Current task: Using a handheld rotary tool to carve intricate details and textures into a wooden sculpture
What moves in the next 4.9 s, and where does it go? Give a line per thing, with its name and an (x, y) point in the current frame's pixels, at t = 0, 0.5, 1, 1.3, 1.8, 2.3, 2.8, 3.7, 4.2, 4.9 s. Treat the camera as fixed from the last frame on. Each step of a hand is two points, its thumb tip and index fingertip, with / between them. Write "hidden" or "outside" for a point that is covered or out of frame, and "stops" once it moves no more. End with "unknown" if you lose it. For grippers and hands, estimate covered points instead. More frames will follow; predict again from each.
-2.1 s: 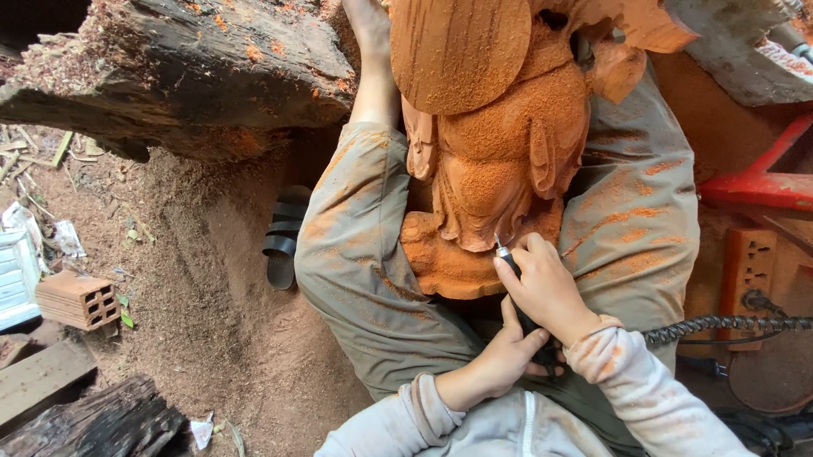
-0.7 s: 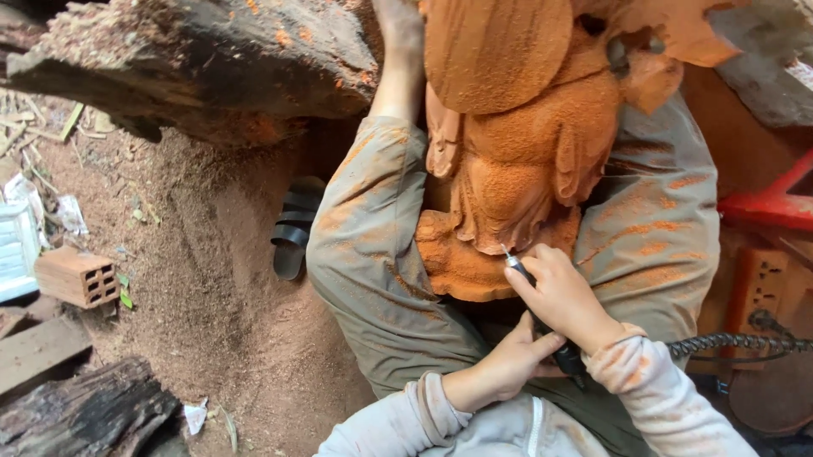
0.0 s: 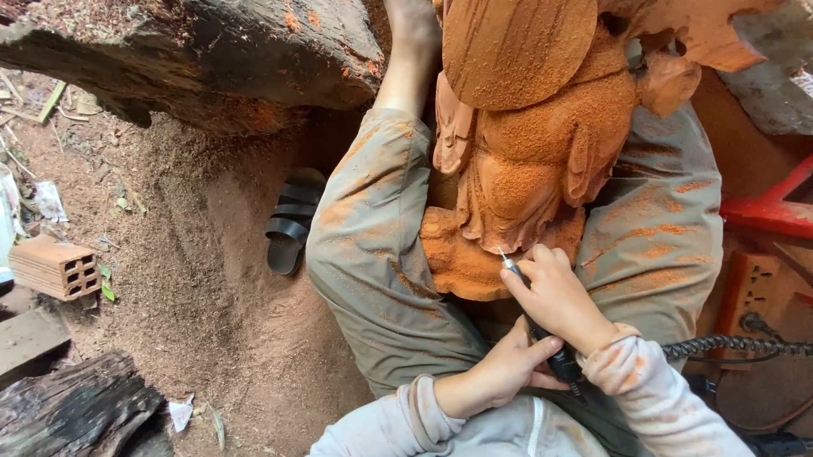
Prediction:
black handheld rotary carving tool: (540, 320) (541, 326) (545, 321) (574, 288) (574, 283) (571, 295) (462, 280) (446, 245) stops
left hand: (555, 342)/(554, 322) (554, 346)/(557, 330) (562, 344)/(565, 317) (603, 309)/(607, 287) (612, 302)/(623, 291) (609, 317)/(621, 298) (465, 303)/(463, 261) (447, 259)/(468, 226) stops
right hand: (507, 278)/(511, 279) (513, 275)/(518, 285) (510, 277)/(527, 285) (531, 264)/(557, 269) (530, 259)/(558, 264) (527, 273)/(549, 279) (488, 259)/(482, 267) (484, 230)/(462, 239) (481, 230)/(461, 242) (475, 235)/(457, 245)

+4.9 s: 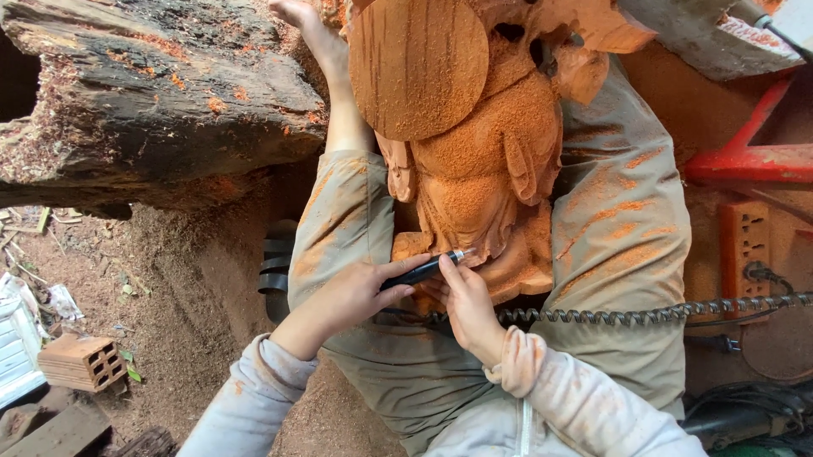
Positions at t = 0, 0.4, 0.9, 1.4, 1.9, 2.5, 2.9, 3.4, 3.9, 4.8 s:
black handheld rotary carving tool: (410, 275) (407, 280) (407, 276) (411, 278) (413, 278) (414, 278) (406, 277) (418, 300) (567, 310) (550, 267)
left hand: (410, 289)/(427, 252) (407, 293)/(425, 260) (409, 291)/(425, 255) (412, 292)/(428, 256) (412, 289)/(432, 254) (416, 288)/(434, 251) (407, 292)/(422, 254) (417, 320)/(424, 283) (581, 314)/(596, 292) (592, 268)/(601, 251)
right hand: (443, 255)/(431, 267) (443, 260)/(430, 273) (440, 255)/(429, 268) (447, 255)/(431, 268) (450, 258)/(433, 271) (453, 255)/(434, 267) (439, 258)/(426, 266) (448, 276)/(433, 284) (524, 284)/(530, 281) (514, 260)/(526, 250)

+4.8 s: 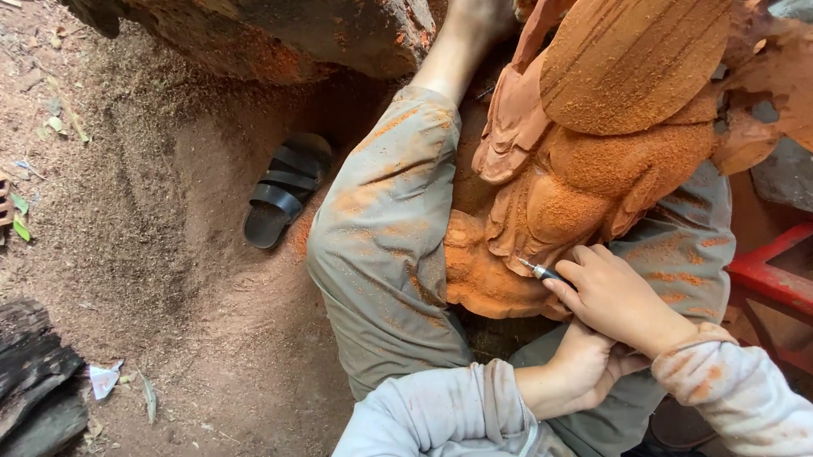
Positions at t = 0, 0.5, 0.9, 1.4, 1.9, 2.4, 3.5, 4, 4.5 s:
black handheld rotary carving tool: (584, 305) (587, 297) (585, 300) (585, 301) (528, 340) (491, 331) (537, 311) (541, 300) (523, 303)
left hand: (631, 321)/(638, 309) (631, 315)/(638, 302) (629, 315)/(634, 301) (629, 319)/(634, 304) (539, 361)/(530, 350) (496, 340)/(494, 346) (540, 335)/(533, 282) (548, 321)/(533, 269) (534, 323)/(519, 269)
right hand: (553, 285)/(562, 280) (553, 277)/(562, 273) (548, 279)/(560, 277) (548, 279)/(557, 278) (539, 302)/(534, 319) (502, 293)/(498, 317) (564, 267)/(535, 276) (559, 251)/(533, 264) (546, 261)/(517, 263)

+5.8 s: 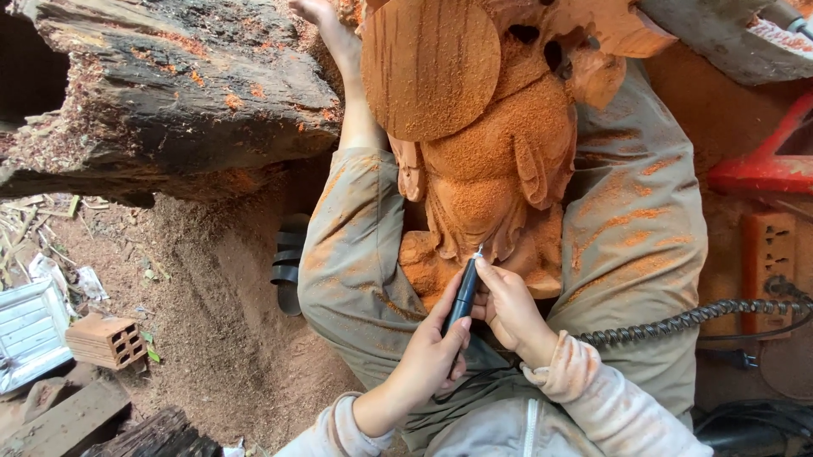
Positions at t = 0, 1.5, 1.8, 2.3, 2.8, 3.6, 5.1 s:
black handheld rotary carving tool: (462, 305) (434, 303) (436, 313) (465, 285) (458, 284) (443, 303) (555, 273)
left hand: (466, 324)/(457, 274) (436, 313)/(436, 264) (440, 330)/(438, 279) (469, 305)/(469, 256) (463, 301)/(463, 253) (447, 322)/(444, 275) (575, 278)/(584, 252)
right hand: (484, 262)/(468, 275) (462, 256)/(448, 269) (461, 269)/(444, 282) (492, 244)/(472, 254) (485, 241)/(468, 257) (466, 259)/(453, 277) (503, 251)/(533, 250)

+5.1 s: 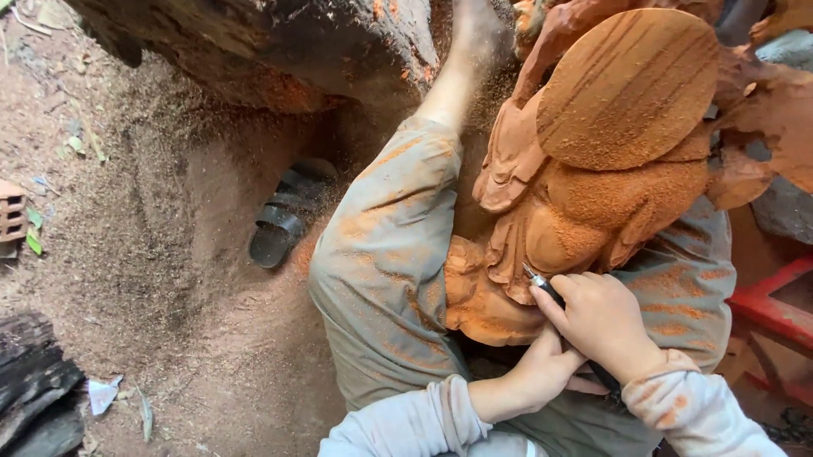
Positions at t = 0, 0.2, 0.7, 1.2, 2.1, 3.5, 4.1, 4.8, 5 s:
black handheld rotary carving tool: (574, 330) (578, 332) (583, 337) (587, 331) (597, 321) (600, 326) (599, 324) (601, 324) (602, 335)
left hand: (591, 342)/(593, 319) (597, 343)/(598, 324) (603, 350)/(603, 329) (609, 341)/(611, 324) (615, 334)/(604, 291) (614, 338)/(611, 305) (614, 335)/(612, 304) (614, 332)/(616, 303) (613, 344)/(620, 322)
right hand: (539, 292)/(566, 302) (539, 294)/(563, 300) (542, 300)/(559, 303) (548, 293)/(566, 300) (563, 273)/(574, 279) (565, 269)/(583, 280) (561, 272)/(588, 289) (558, 260)/(590, 282) (557, 272)/(591, 293)

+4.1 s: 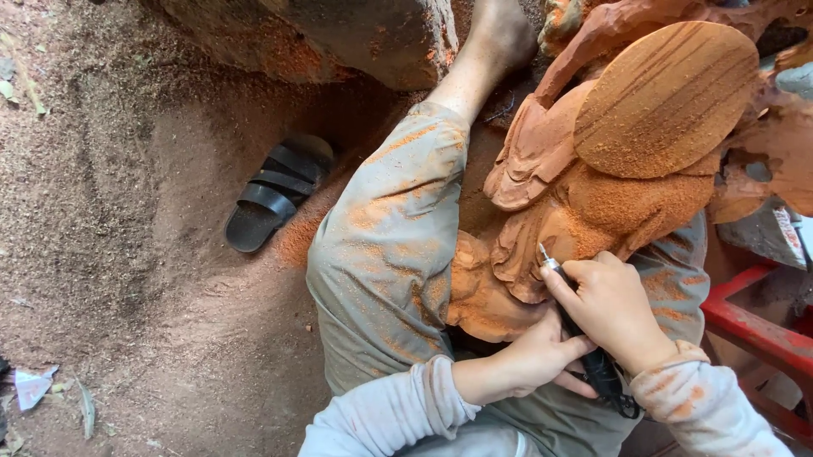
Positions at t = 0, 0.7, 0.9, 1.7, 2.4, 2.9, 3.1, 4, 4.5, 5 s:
black handheld rotary carving tool: (579, 328) (583, 327) (583, 338) (592, 333) (544, 355) (488, 326) (486, 342) (464, 341) (514, 370) (463, 347)
left hand: (593, 338)/(587, 308) (594, 336)/(592, 307) (593, 346)/(595, 325) (607, 345)/(615, 324) (552, 379)/(560, 345) (493, 345)/(488, 325) (490, 360)/(486, 346) (465, 353)/(461, 341) (527, 399)/(516, 381) (468, 363)/(458, 314)
right hand: (549, 276)/(572, 293) (550, 265)/(577, 287) (546, 276)/(575, 297) (553, 279)/(583, 298) (543, 312)/(542, 318) (515, 297)/(501, 309) (507, 307)/(492, 320) (485, 307)/(474, 326) (532, 340)/(514, 354) (483, 312)/(465, 333)

